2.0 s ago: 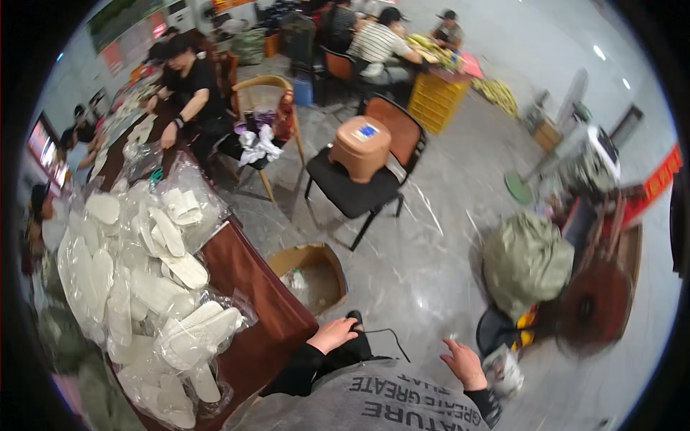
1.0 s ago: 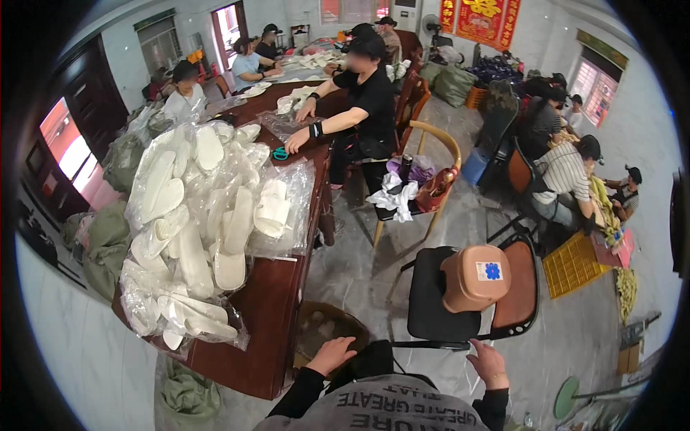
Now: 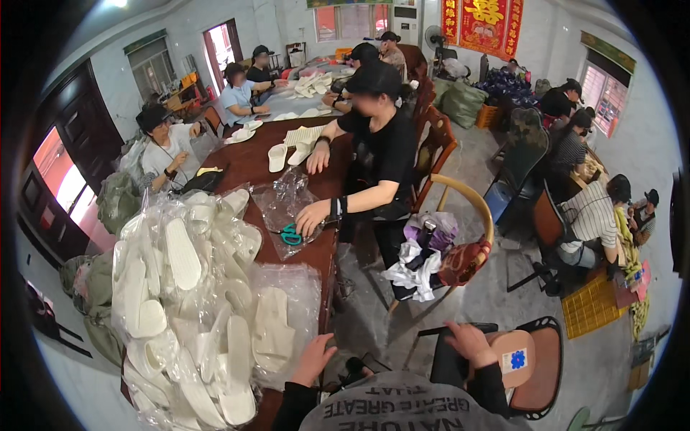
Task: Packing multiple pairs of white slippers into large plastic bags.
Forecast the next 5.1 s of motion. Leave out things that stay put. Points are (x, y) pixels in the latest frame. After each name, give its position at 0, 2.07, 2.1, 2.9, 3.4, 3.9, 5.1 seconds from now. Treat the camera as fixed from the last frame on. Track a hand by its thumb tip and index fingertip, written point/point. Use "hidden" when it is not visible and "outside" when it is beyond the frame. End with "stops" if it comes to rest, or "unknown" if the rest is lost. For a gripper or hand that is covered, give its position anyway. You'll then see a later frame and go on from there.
teal-handled scissors: (288, 234) (275, 221) (271, 219) (261, 208) stops
bagged pair of white slippers: (273, 326) (273, 326) (273, 326) (273, 326) (273, 326) (273, 326) (196, 365)
left hand: (335, 349)/(331, 335) (320, 272)/(294, 262) (320, 272)/(295, 262) (310, 251)/(290, 242) (330, 267)/(307, 259) (280, 313)/(269, 308) (226, 360)/(228, 360)
right hand: (448, 340)/(447, 323) (285, 214)/(269, 207) (281, 213)/(266, 205) (320, 231)/(305, 229) (311, 208)/(297, 201) (290, 241)/(288, 244) (283, 240)/(278, 243)

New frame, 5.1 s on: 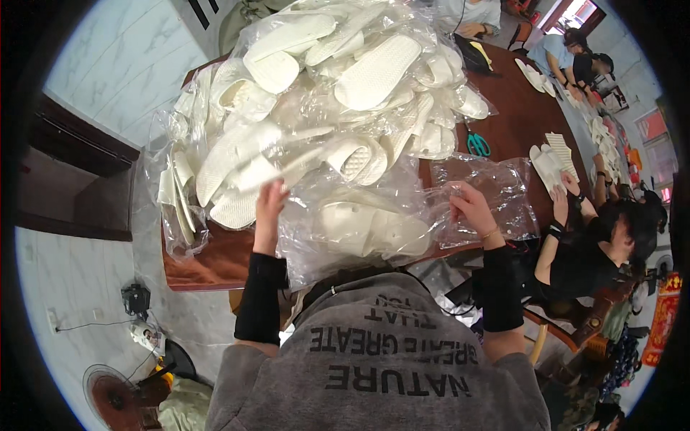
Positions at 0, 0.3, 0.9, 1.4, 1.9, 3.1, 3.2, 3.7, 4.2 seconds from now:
empty clear plastic bag: (485, 199) (485, 199) (485, 199) (485, 199) (493, 211) (485, 214) (483, 218) (481, 217) (390, 222)
bagged pair of white slippers: (246, 156) (257, 127) (219, 130) (222, 173) stops
pair of white slippers: (374, 227) (374, 227) (374, 227) (374, 227) (374, 227) (220, 59) (214, 80) (298, 129) (298, 129)
clear plastic slipper bag: (369, 221) (369, 221) (369, 221) (369, 221) (369, 221) (219, 61) (214, 82) (297, 130) (297, 130)
left hand: (276, 184)/(279, 180) (239, 153)/(245, 157) (211, 169)/(210, 161) (347, 218)/(356, 198) (337, 202)/(338, 176) (191, 70)/(203, 63) (199, 81)/(211, 75) (235, 124)/(246, 123) (304, 216)/(305, 191)
right hand: (453, 196)/(448, 189) (432, 204)/(428, 199) (452, 210)/(448, 214) (448, 219)/(451, 206) (462, 204)/(463, 187) (434, 214)/(434, 201) (435, 217)/(436, 203) (438, 215)/(436, 201) (338, 233)/(328, 224)

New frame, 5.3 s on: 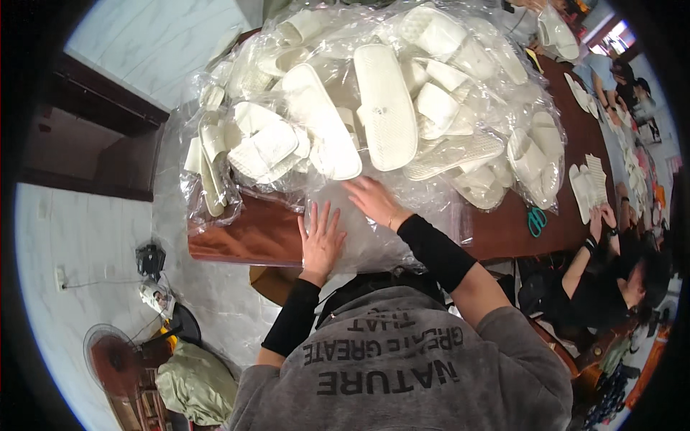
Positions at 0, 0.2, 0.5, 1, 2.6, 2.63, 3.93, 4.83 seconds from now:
pair of white slippers: (354, 113) (354, 113) (354, 113) (423, 190) (369, 212) (371, 212) (383, 221) (392, 219)
clear plastic slipper bag: (351, 113) (351, 113) (351, 113) (426, 181) (375, 210) (377, 210) (389, 219) (385, 219)
right hand: (353, 199)/(345, 184) (379, 212)/(370, 198) (406, 148)/(422, 135) (497, 161)/(496, 146) (428, 210)/(432, 202) (432, 217)/(436, 207) (466, 209)/(459, 211) (442, 215)/(449, 205)

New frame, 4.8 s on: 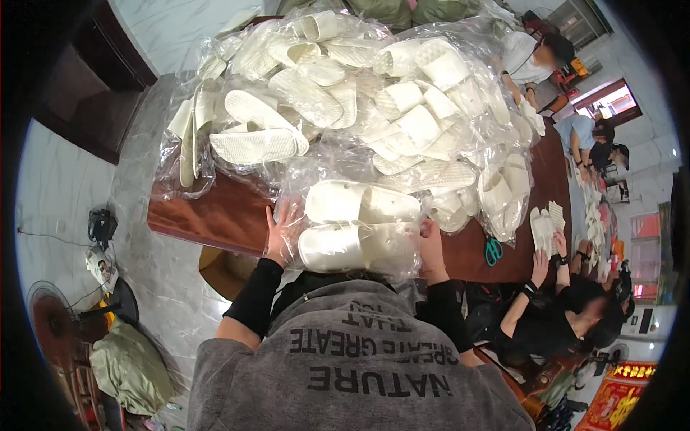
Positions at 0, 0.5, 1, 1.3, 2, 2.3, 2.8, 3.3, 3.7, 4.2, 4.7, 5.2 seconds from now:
pair of white slippers: (360, 225) (359, 225) (363, 221) (416, 228) (443, 236) (535, 224) (532, 173) (532, 187) stops
pair of white slippers: (502, 194) (502, 194) (502, 194) (502, 194) (502, 194) (502, 194) (502, 194) (505, 194) (544, 208) (379, 227) (344, 220) (344, 222)
clear plastic slipper bag: (351, 225) (351, 226) (353, 221) (351, 218) (344, 210) (358, 220) (358, 220) (358, 220) (358, 220) hidden hidden hidden
clear plastic slipper bag: (503, 197) (503, 197) (503, 197) (503, 197) (503, 197) (503, 197) (503, 197) (506, 198) (547, 210) (379, 226) (351, 222) (352, 224)
left hand: (306, 233)/(306, 211) (312, 232)/(307, 208) (293, 207)/(300, 188) (309, 213)/(304, 186) (306, 214)/(301, 188) (299, 215)/(293, 188) (295, 218)/(289, 190) (300, 217)/(294, 190) (308, 216)/(303, 189) (315, 216)/(307, 189) stops
right hand: (408, 230)/(415, 223) (405, 228)/(403, 221) (404, 229)/(404, 221) (452, 240)/(457, 235) (471, 247)/(477, 243) (554, 261)/(554, 256) (536, 202)/(527, 200) (521, 208)/(525, 210) (572, 231)/(574, 229) (442, 199)/(443, 189) (402, 233)/(400, 229) (393, 231)/(398, 224)

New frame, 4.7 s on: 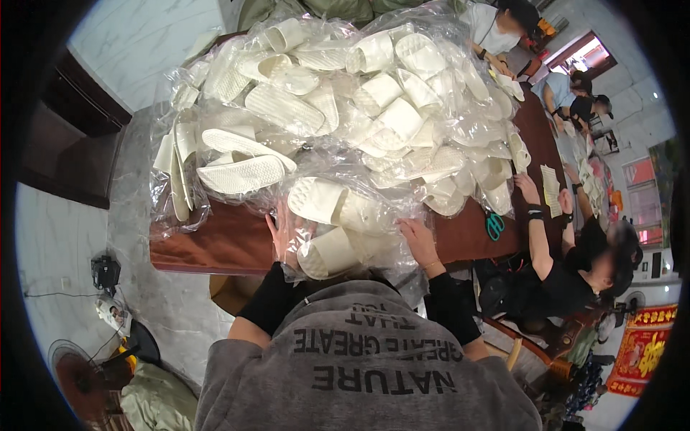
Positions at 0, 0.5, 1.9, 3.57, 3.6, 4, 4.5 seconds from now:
pair of white slippers: (343, 224) (344, 226) (412, 227) (515, 164) stops
pair of white slippers: (494, 183) (494, 183) (494, 183) (561, 187) (562, 185) (375, 221) (337, 210)
clear plastic slipper bag: (494, 183) (494, 183) (494, 183) (567, 187) (568, 185) (376, 213) (347, 214)
right hand: (402, 225)/(399, 222) (393, 224)/(396, 216) (449, 227)/(450, 223) (578, 184)/(575, 181) (581, 187)/(578, 185) (401, 182)/(381, 180) (424, 219)/(423, 225)

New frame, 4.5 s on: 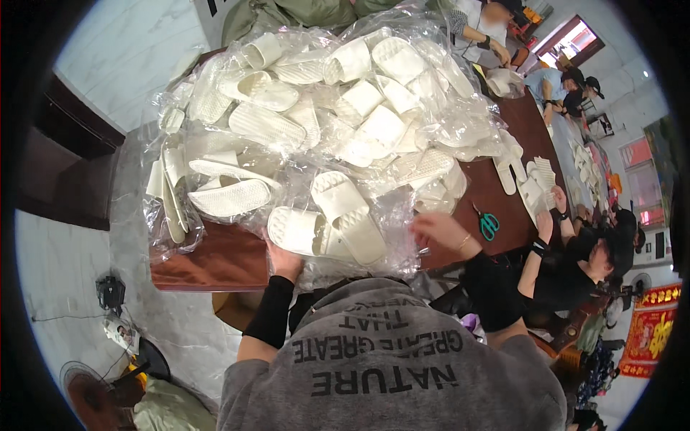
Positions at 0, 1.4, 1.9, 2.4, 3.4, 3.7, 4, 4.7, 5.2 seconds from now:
pair of white slippers: (329, 221) (318, 228) (323, 227) (315, 231) (348, 230) (346, 225) (345, 233) (496, 212) (501, 149)
clear plastic slipper bag: (340, 224) (331, 234) (335, 234) (327, 237) (341, 232) (335, 230) (340, 231) (368, 220) (368, 220)
right hand: (415, 226)/(414, 232) (354, 250)/(353, 243) (361, 240)/(357, 228) (348, 243)/(342, 235) (382, 244)/(375, 238) (394, 236)/(384, 226) (380, 248)/(372, 234) (514, 221)/(519, 207) (504, 166)/(509, 165)

